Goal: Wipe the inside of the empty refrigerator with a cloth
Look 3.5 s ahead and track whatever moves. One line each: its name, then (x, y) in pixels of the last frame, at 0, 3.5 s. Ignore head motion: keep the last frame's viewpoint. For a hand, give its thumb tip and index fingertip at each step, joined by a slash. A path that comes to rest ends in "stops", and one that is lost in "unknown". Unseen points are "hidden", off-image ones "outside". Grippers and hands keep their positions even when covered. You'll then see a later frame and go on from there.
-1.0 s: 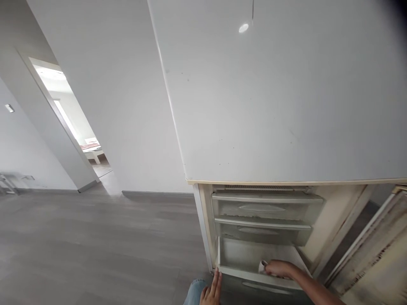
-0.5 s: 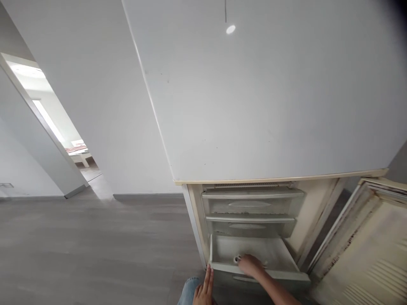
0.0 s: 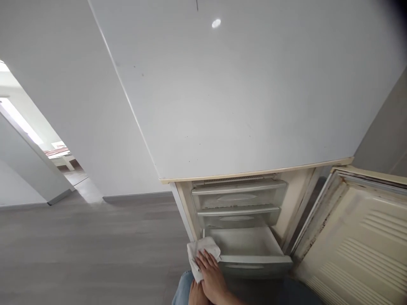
translucent plastic freezer drawer: (243, 257) (238, 234)
left hand: (208, 293)/(208, 275) (231, 239)/(231, 236)

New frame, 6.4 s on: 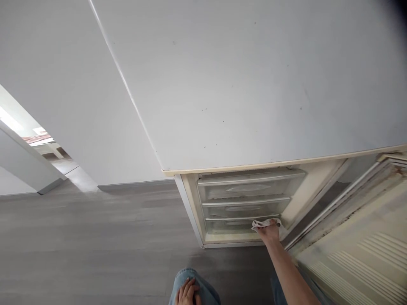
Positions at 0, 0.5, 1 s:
white cleaning cloth: (266, 224) (240, 224) (214, 231)
right hand: (268, 217)/(265, 218) (240, 217)/(238, 219) (220, 226)/(215, 227)

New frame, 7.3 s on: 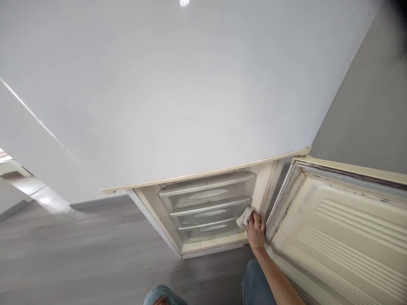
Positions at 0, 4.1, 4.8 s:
white cleaning cloth: (245, 217) hidden (358, 162)

